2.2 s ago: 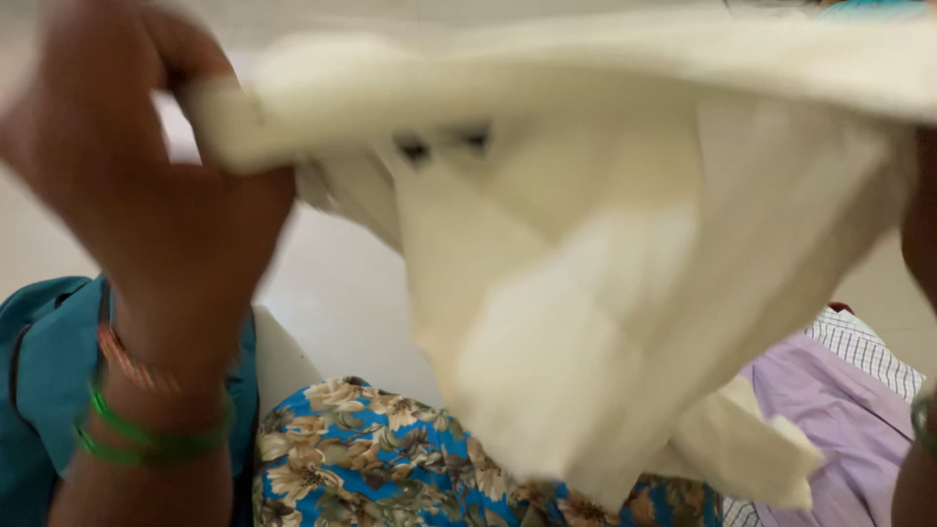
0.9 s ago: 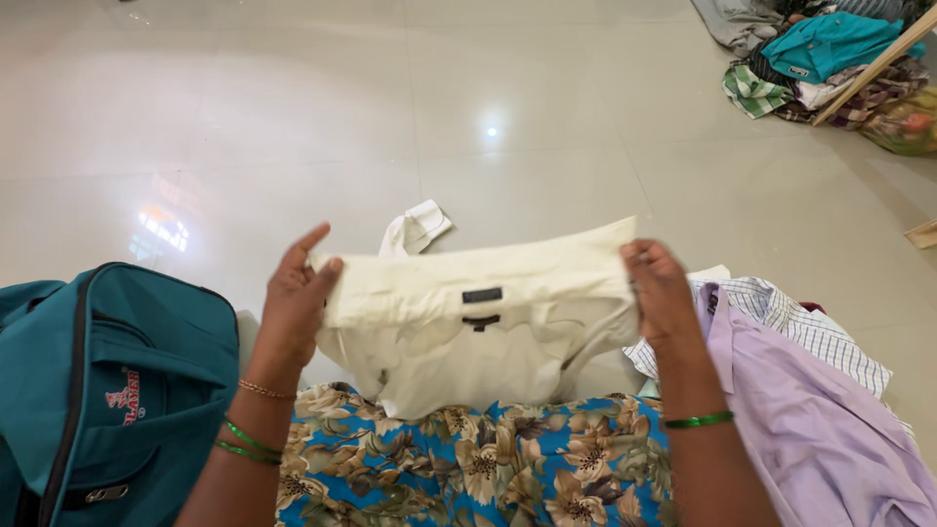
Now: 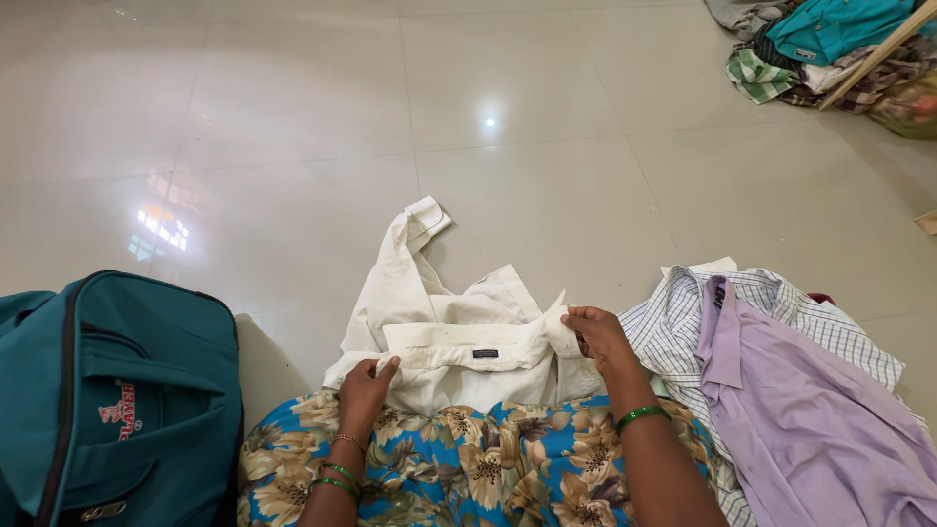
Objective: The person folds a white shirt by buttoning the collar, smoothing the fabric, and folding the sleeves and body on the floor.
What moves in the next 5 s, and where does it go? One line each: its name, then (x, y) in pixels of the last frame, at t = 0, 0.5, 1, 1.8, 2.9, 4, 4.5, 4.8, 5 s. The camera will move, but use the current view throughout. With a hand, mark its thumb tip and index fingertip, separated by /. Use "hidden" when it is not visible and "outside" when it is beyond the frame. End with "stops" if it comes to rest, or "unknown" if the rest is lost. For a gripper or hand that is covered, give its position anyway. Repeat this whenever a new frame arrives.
left hand: (397, 364)/(383, 366) (386, 360)/(386, 356) (392, 364)/(387, 352) (422, 373)/(419, 363) (423, 374)/(425, 367) (436, 384)/(432, 382) (432, 398)/(432, 397) stops
right hand: (564, 318)/(566, 315) (567, 304)/(567, 306) (557, 311)/(554, 309) (534, 322)/(536, 320) (514, 332)/(520, 331) (481, 363)/(487, 355) (480, 365)/(486, 356) (481, 362)/(486, 355) (484, 358)/(489, 350)

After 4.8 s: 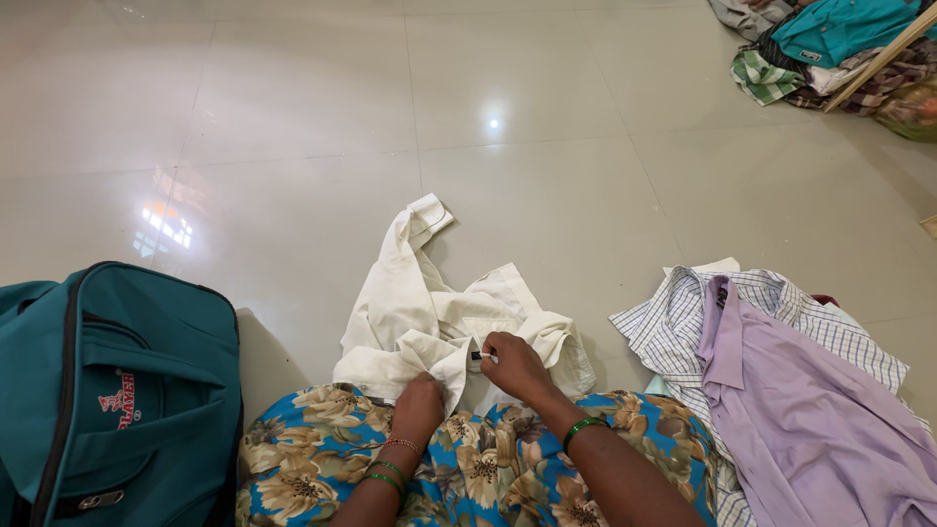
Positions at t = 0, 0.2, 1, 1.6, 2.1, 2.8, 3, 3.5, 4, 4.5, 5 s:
left hand: (437, 396)/(439, 398) (437, 396)/(439, 396) (427, 363)/(427, 360) (454, 317)/(448, 315) (489, 300)/(481, 298) (494, 311)/(486, 311) (494, 314)/(487, 315) (494, 326)/(488, 309) (473, 315)/(475, 305) (501, 319)/(527, 318) (482, 344)/(485, 336)
right hand: (485, 362)/(490, 354) (488, 357)/(493, 350) (503, 345)/(509, 339) (506, 319)/(505, 316) (512, 309)/(508, 305) (506, 323)/(504, 323) (508, 323)/(505, 320) (507, 323)/(502, 322) (514, 325)/(510, 324) (548, 324)/(546, 322) (552, 318)/(551, 317)

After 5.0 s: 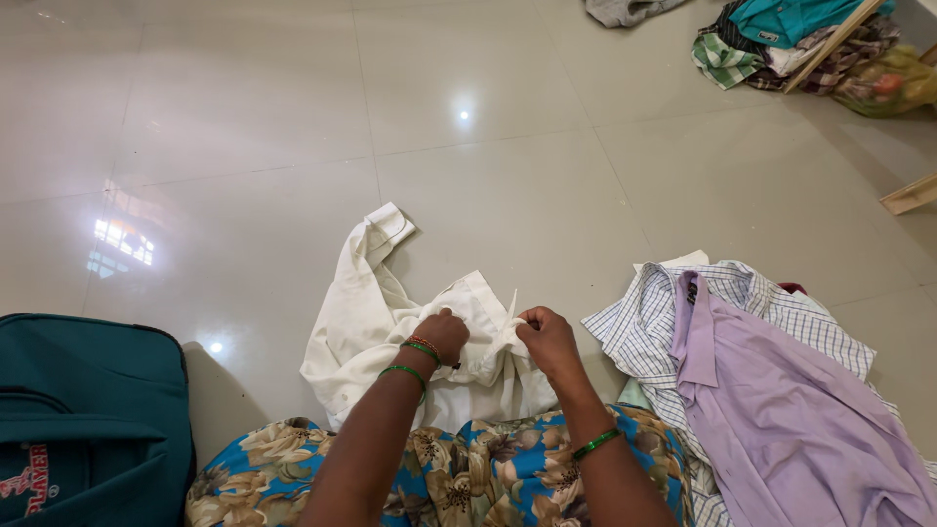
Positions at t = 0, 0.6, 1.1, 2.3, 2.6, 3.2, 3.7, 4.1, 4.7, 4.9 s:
white collared shirt: (419, 337) (416, 338) (420, 339) (434, 346) (423, 352) (408, 296) (402, 213) (400, 356) (397, 347) (399, 347)
left hand: (451, 355)/(454, 346) (440, 351)/(444, 350) (448, 358)/(449, 361) (374, 293)/(374, 295) (390, 340)/(393, 327) (154, 165)/(142, 154) (55, 95)/(40, 124) (396, 348)/(387, 352) (423, 366)/(424, 364) (424, 369)/(424, 367)
right hand: (518, 326)/(517, 325) (509, 334)/(505, 328) (509, 342)/(511, 336) (516, 316)/(512, 309) (504, 332)/(501, 324) (661, 172)/(664, 159) (738, 53)/(743, 51) (482, 318)/(478, 310) (447, 364)/(447, 360) (438, 368)/(441, 365)

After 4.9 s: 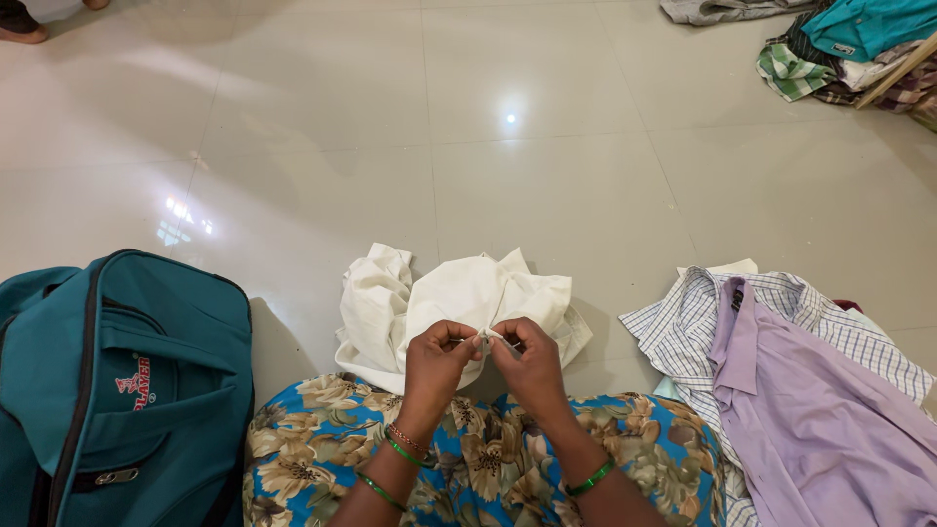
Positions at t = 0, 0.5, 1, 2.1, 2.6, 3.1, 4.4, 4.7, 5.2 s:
left hand: (478, 338)/(477, 336) (476, 339)/(476, 329) (489, 346)/(493, 331) (488, 346)/(490, 342) (489, 351)/(491, 346) (484, 337)/(483, 328) (494, 335)/(495, 327) stops
right hand: (492, 338)/(494, 336) (492, 338)/(488, 336) (496, 340)/(492, 343) (500, 353)/(493, 348) (496, 356)/(496, 352) (505, 341)/(501, 334) stops

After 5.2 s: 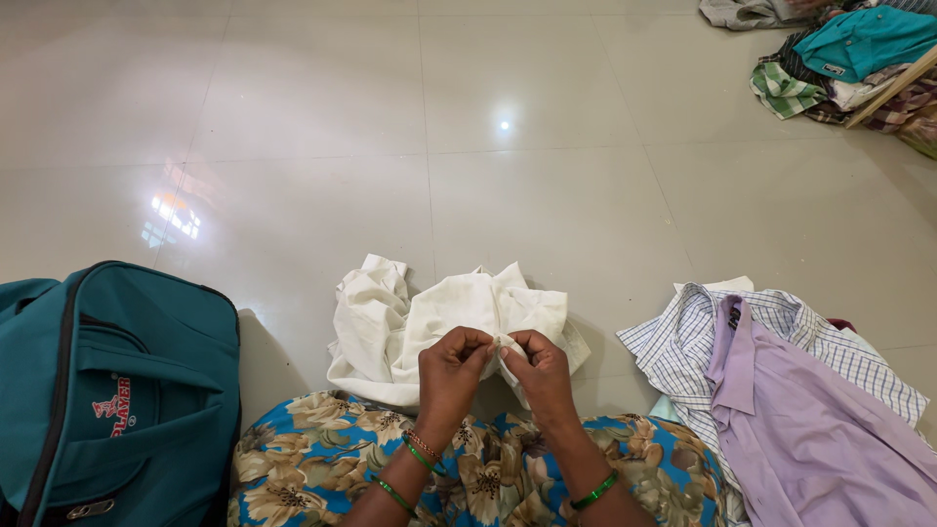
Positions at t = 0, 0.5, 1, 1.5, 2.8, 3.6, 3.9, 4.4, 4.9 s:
right hand: (504, 349)/(501, 341) (506, 349)/(505, 342) (510, 348)/(511, 342) (504, 350)/(504, 344) (503, 356)/(501, 350) (494, 357)/(497, 355) (489, 359)/(495, 357) (496, 359)/(498, 359) (490, 371)/(492, 365)

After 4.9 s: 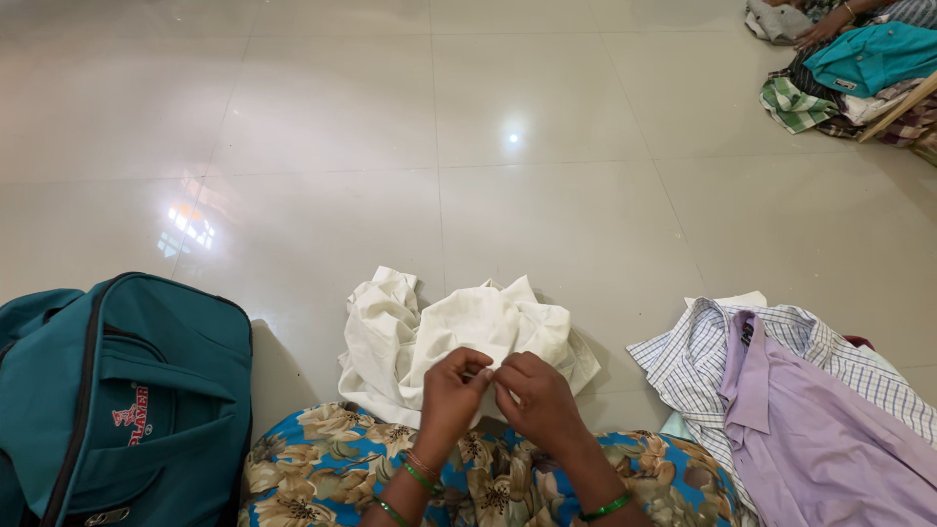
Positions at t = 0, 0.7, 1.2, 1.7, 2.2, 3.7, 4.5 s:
left hand: (490, 369)/(489, 362) (474, 349)/(473, 338) (453, 321)/(451, 312) (457, 322)/(454, 299) (464, 373)/(458, 350) (486, 372)/(486, 371) (453, 389)/(448, 388)
right hand: (498, 381)/(499, 375) (505, 363)/(499, 356) (496, 372)/(498, 355) (493, 364)/(496, 357) (509, 346)/(510, 345) (501, 366)/(500, 365) (518, 366)/(516, 366)

